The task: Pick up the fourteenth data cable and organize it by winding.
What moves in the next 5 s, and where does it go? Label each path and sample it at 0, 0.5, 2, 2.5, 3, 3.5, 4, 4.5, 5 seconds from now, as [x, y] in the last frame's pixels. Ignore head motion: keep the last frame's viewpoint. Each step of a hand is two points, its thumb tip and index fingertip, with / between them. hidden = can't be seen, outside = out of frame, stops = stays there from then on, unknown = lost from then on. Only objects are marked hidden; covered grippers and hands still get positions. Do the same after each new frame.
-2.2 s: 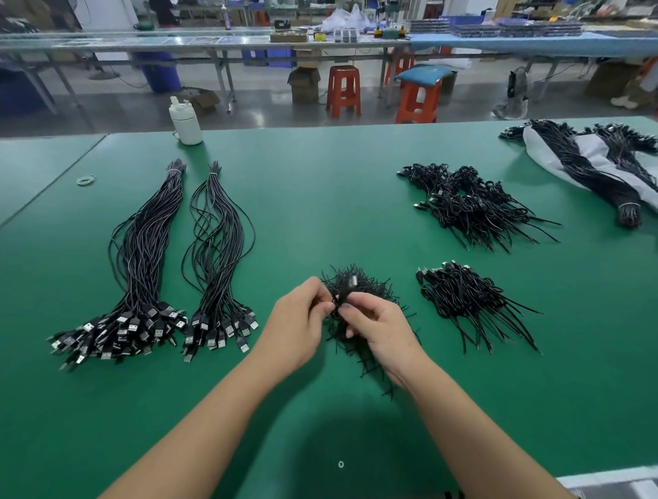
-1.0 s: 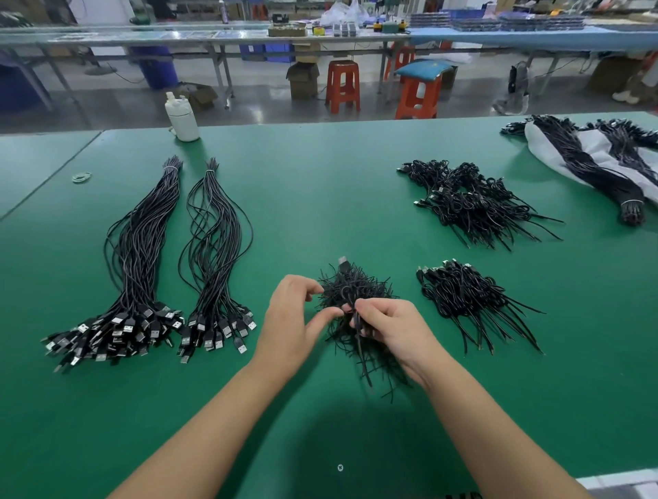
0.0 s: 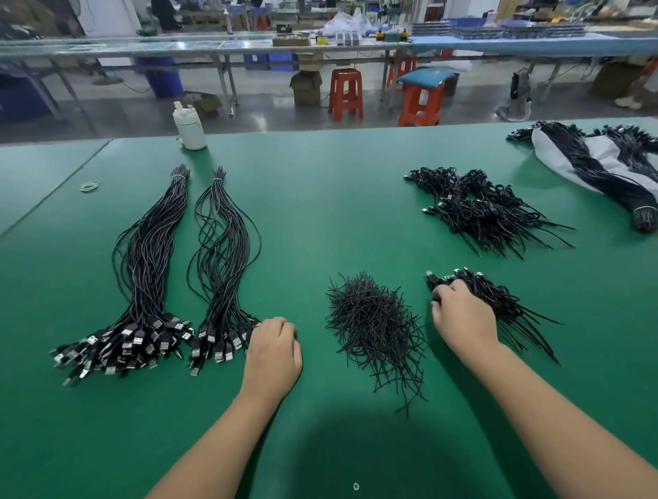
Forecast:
black USB data cable: hidden hidden [257, 312] [334, 308] [334, 287] [326, 287] [295, 302] [308, 329] [292, 326]
left hand: [290, 344]/[292, 340] [291, 345]/[293, 339] [328, 374]/[325, 377] [356, 321]/[360, 299] [344, 277]/[372, 283] [341, 283]/[372, 278] [314, 277]/[344, 315] [310, 332]/[330, 354] [281, 298]/[313, 294]
right hand: [437, 300]/[441, 301] [425, 322]/[420, 323] [427, 321]/[423, 321] [380, 299]/[359, 304] [348, 302]/[345, 329] [344, 300]/[338, 333] [318, 321]/[325, 351] [317, 318]/[325, 349] [306, 335]/[313, 364]

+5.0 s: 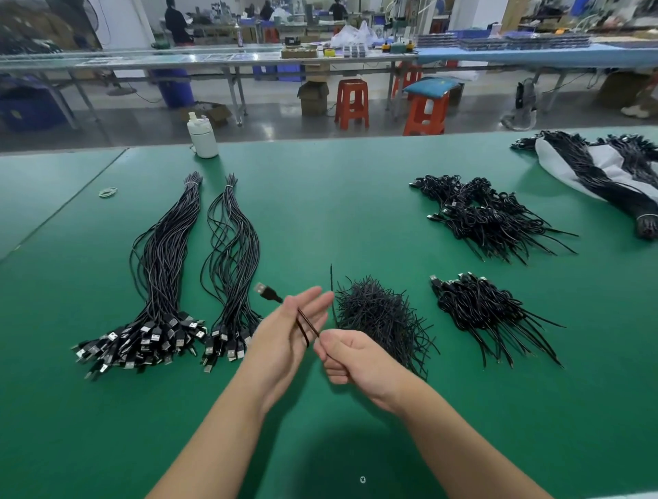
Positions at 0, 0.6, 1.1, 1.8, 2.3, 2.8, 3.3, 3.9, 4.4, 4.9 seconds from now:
black USB data cable: [302, 323] [298, 336] [279, 323] [302, 327] [281, 304] [314, 317] [328, 332] [329, 333] [331, 329] [380, 312]
left hand: [292, 297]/[322, 294] [303, 348]/[318, 362] [261, 298]/[292, 287] [315, 336]/[315, 370] [271, 277]/[301, 272] [312, 286]/[337, 294] [341, 308]/[363, 327] [335, 322]/[334, 339] [340, 326]/[332, 336] [352, 318]/[356, 317]
right hand: [316, 332]/[322, 359] [310, 321]/[313, 345] [302, 322]/[308, 344] [314, 306]/[321, 330] [316, 331]/[321, 355] [317, 352]/[311, 317] [325, 356]/[323, 326] [338, 347]/[348, 353] [335, 350]/[322, 344] [384, 316]/[385, 337]

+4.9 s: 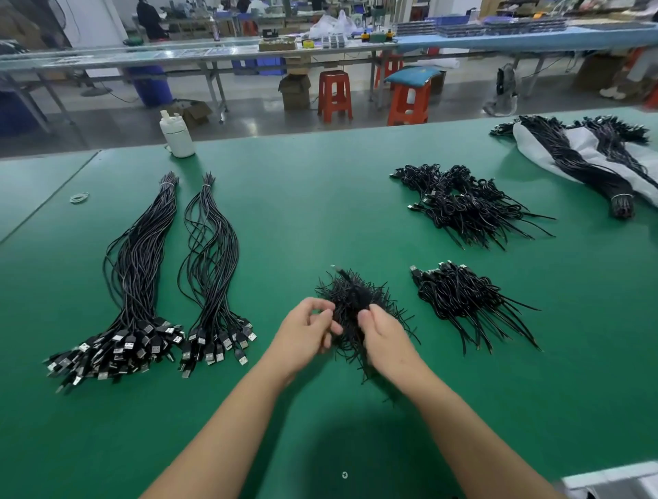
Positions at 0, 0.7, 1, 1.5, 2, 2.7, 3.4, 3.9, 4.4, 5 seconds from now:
black USB data cable: [357, 307] [386, 304] [378, 307] [338, 311] [339, 310] [349, 308] [333, 330] [341, 350] [335, 345] [329, 341]
black twist tie: hidden hidden [338, 336] [327, 318] [331, 316] [346, 317] [336, 326] [332, 340] [331, 340] [334, 335]
left hand: [330, 313]/[334, 312] [359, 338]/[350, 347] [335, 337]/[333, 345] [336, 313]/[345, 318] [331, 314]/[342, 314] [338, 316]/[340, 322] [328, 314]/[334, 322] [326, 334]/[328, 339] [325, 331]/[328, 340] [331, 322]/[316, 334]
right hand: [361, 310]/[363, 331] [387, 312]/[389, 335] [381, 314]/[383, 333] [343, 320]/[331, 322] [344, 318]/[336, 309] [355, 312]/[360, 335] [338, 328]/[338, 354] [331, 350]/[347, 363] [327, 343]/[325, 341] [335, 342]/[333, 341]

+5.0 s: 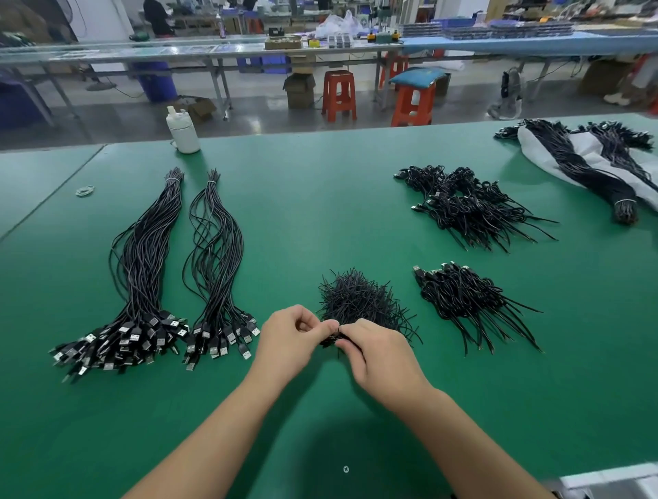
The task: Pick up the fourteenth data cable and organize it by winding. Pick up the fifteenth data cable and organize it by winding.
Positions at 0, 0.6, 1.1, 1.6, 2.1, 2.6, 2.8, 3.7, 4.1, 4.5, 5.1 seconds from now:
black USB data cable: [333, 337] [338, 335] [335, 349] [340, 346] [341, 312] [349, 327] [346, 318] [349, 338] [349, 309] [355, 336] [446, 266]
black twist tie: [338, 331] [338, 335] [334, 345] [333, 330] [335, 317] [341, 316] [336, 314] [344, 319] [338, 314] [347, 320] hidden
left hand: [335, 319]/[321, 331] [337, 333]/[335, 336] [327, 345]/[326, 350] [330, 334]/[328, 334] [326, 319]/[328, 319] [334, 322]/[333, 326] [325, 319]/[329, 322] [337, 321]/[339, 322] [330, 315]/[331, 319] [325, 320]/[339, 319] [277, 336]/[277, 322]
right hand: [339, 338]/[337, 337] [338, 335]/[338, 333] [335, 353]/[340, 332] [347, 330]/[335, 313] [337, 318]/[339, 340] [348, 310]/[337, 313] [338, 327]/[329, 302] [346, 307]/[343, 306] [346, 319]/[339, 330] [346, 321]/[355, 344] [450, 269]/[460, 286]

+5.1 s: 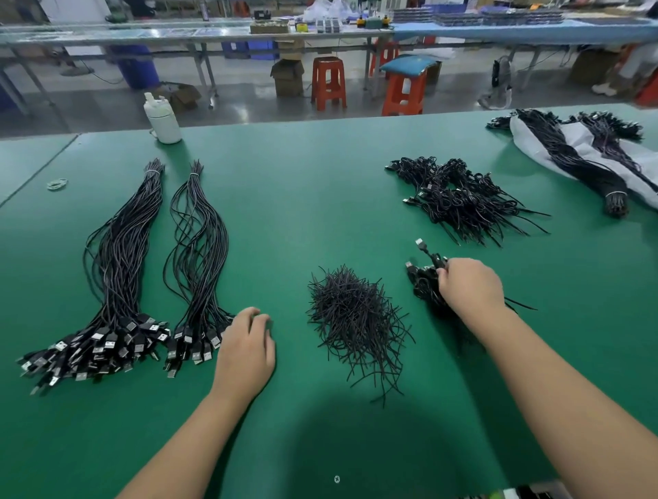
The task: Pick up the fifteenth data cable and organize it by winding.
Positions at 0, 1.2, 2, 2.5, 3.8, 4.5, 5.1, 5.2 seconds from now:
black USB data cable: hidden hidden [229, 287] [280, 294] [279, 284] [292, 298] [299, 312] [299, 308]
left hand: [264, 338]/[264, 324] [209, 316]/[196, 305] [225, 296]/[218, 303] [333, 360]/[326, 356] [287, 236]/[318, 256] [284, 273]/[310, 275] [303, 316]/[310, 346] [300, 312]/[305, 337]
right hand: [444, 266]/[454, 284] [391, 309]/[399, 301] [392, 309]/[398, 303] [372, 301]/[355, 281] [315, 300]/[318, 322] [300, 303]/[304, 323] [312, 309]/[314, 322] [310, 311]/[311, 322]

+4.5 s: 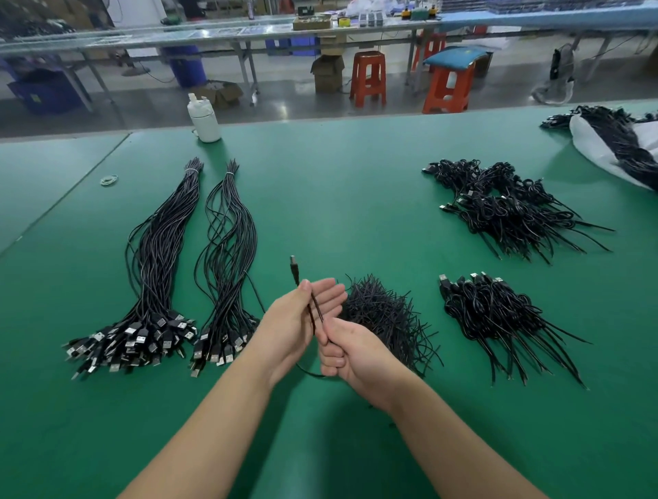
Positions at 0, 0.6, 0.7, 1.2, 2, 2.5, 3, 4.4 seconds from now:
black USB data cable: [314, 311] [319, 326] [320, 322] [324, 312] [318, 317] [312, 323] [317, 331] [374, 302]
left hand: [307, 283]/[334, 287] [323, 331]/[329, 363] [321, 325]/[324, 352] [321, 297]/[339, 302] [315, 309]/[329, 328] [311, 294]/[333, 308] [327, 301]/[347, 321] [326, 309]/[324, 311]
right hand: [322, 316]/[324, 339] [334, 323]/[334, 338] [331, 325]/[331, 338] [328, 333]/[326, 357] [329, 324]/[330, 345] [323, 335]/[319, 360] [308, 351]/[309, 327] [374, 310]/[365, 333]

